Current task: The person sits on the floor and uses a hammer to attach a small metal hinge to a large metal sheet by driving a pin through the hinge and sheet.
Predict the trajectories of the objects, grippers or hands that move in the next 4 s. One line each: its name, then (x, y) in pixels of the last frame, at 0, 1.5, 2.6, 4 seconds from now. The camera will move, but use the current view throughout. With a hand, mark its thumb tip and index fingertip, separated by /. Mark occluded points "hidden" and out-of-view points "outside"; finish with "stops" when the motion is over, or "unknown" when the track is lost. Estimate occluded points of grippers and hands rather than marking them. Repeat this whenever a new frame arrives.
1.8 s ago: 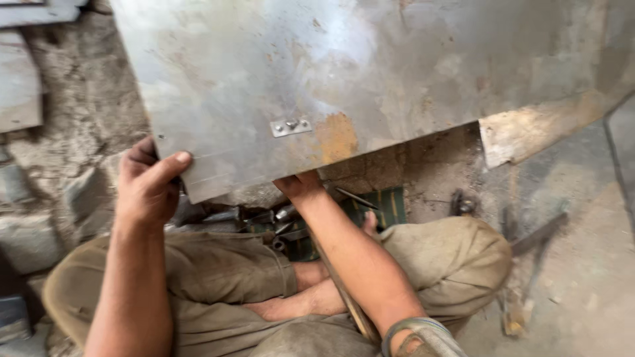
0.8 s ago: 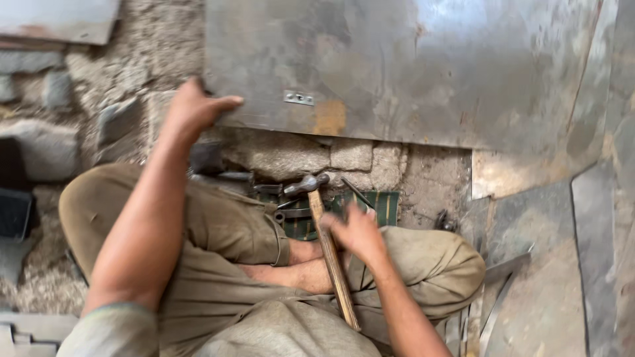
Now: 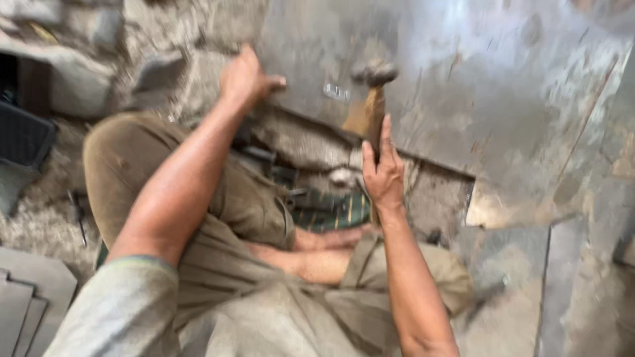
large metal sheet with small hinge plate: (437, 64) (441, 38) (310, 13) (328, 40)
ball-peen hammer with wooden handle: (375, 134) (331, 231) (331, 231) (478, 322)
left hand: (282, 83)/(247, 66) (274, 72)/(246, 58) (181, 52)/(181, 62) (292, 173)/(286, 170)
right hand: (361, 145)/(382, 120) (478, 167)/(465, 160) (403, 144)/(396, 146) (464, 348)/(493, 340)

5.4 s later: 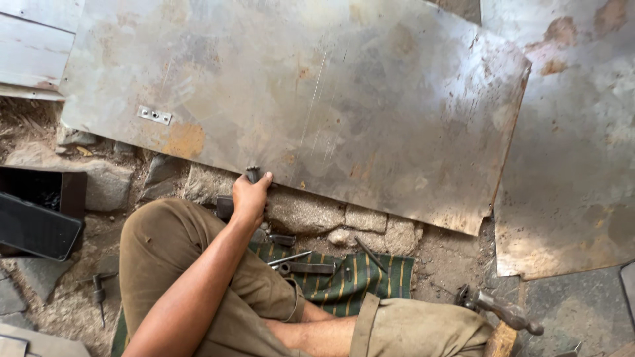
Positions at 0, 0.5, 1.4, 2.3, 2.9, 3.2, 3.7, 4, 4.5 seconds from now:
large metal sheet with small hinge plate: (293, 94) (277, 99) (270, 105) (293, 115) (283, 126) stops
ball-peen hammer with wooden handle: hidden hidden outside outside (465, 356) (406, 324) (369, 273) (368, 226) (429, 330)
thick steel punch: (253, 178) (246, 178) (248, 176) (255, 178) (282, 145) (277, 141) (283, 139) (294, 146) (280, 191)
left hand: (270, 173)/(265, 179) (272, 173)/(267, 179) (275, 167)/(265, 172) (273, 171)/(269, 176) (290, 134)/(273, 121) (289, 131)/(271, 119) (309, 141)/(294, 125) (314, 147)/(302, 132) (298, 182)/(292, 173)

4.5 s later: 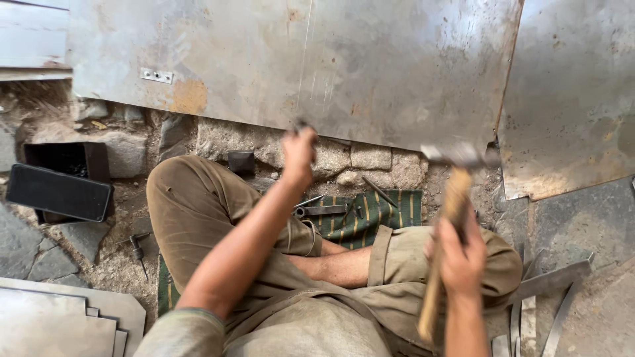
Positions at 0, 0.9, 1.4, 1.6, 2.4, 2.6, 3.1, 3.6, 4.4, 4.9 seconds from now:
large metal sheet with small hinge plate: (298, 50) (316, 33) (276, 55) (269, 75) (582, 106) (525, 64) (407, 65) (352, 41) (312, 54) (313, 56)
ball-peen hammer with wooden handle: (449, 228) (410, 334) stops
thick steel punch: (301, 131) (306, 132) (188, 122) (183, 130) (260, 122) (198, 180) (240, 141) (256, 135) (284, 123) (285, 121)
left hand: (314, 133)/(308, 126) (326, 113)/(318, 123) (212, 105)/(210, 116) (207, 114)/(201, 123) (278, 113)/(271, 112) (224, 169)/(220, 168) (260, 142)/(237, 145) (154, 55)/(141, 50) (280, 130)/(273, 119) (267, 118)/(264, 120)
right hand: (445, 225)/(457, 196) (494, 285)/(488, 273) (469, 134)/(466, 147) (478, 137)/(470, 138) (435, 174)/(430, 164) (326, 57)/(319, 48) (476, 130)/(467, 133) (426, 126)/(418, 126) (399, 146)/(393, 150) (395, 146)/(394, 149)

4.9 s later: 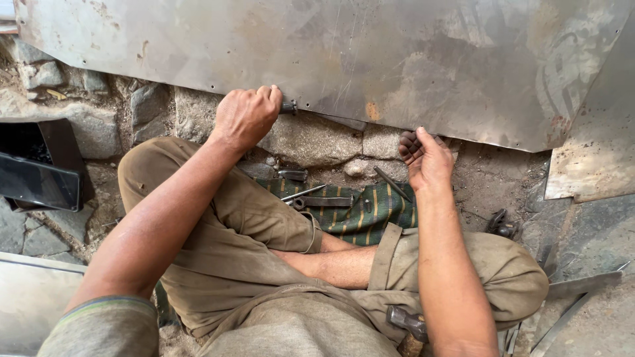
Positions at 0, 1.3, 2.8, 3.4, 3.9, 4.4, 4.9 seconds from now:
large metal sheet with small hinge plate: (313, 45) outside stops
thick steel punch: (286, 106) (333, 194) stops
left hand: (265, 98)/(263, 100) (377, 227)/(384, 213) outside outside outside outside outside
right hand: (419, 131)/(417, 134) (513, 220)/(523, 217) (466, 188)/(480, 175) (458, 185)/(477, 175) (454, 181)/(472, 172) (447, 174)/(461, 166) (422, 151)/(435, 141)

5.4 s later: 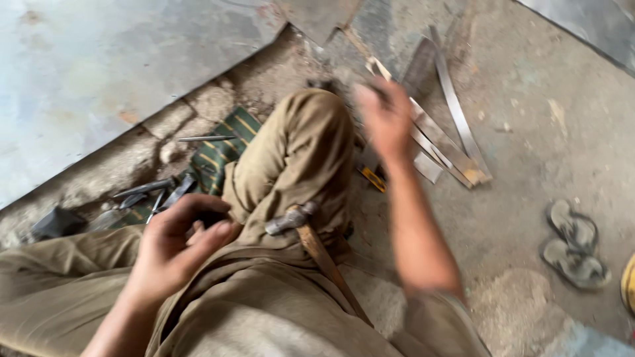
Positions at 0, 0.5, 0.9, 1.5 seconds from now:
long steel ruler: (412, 79) (412, 79) (394, 112) (399, 123)
left hand: (233, 223)/(232, 209) outside/(188, 321) outside/(160, 329) (9, 304)/(50, 258)
right hand: (365, 98)/(369, 87) (385, 184)/(395, 178) (418, 140)/(421, 149) (427, 112)/(451, 105)

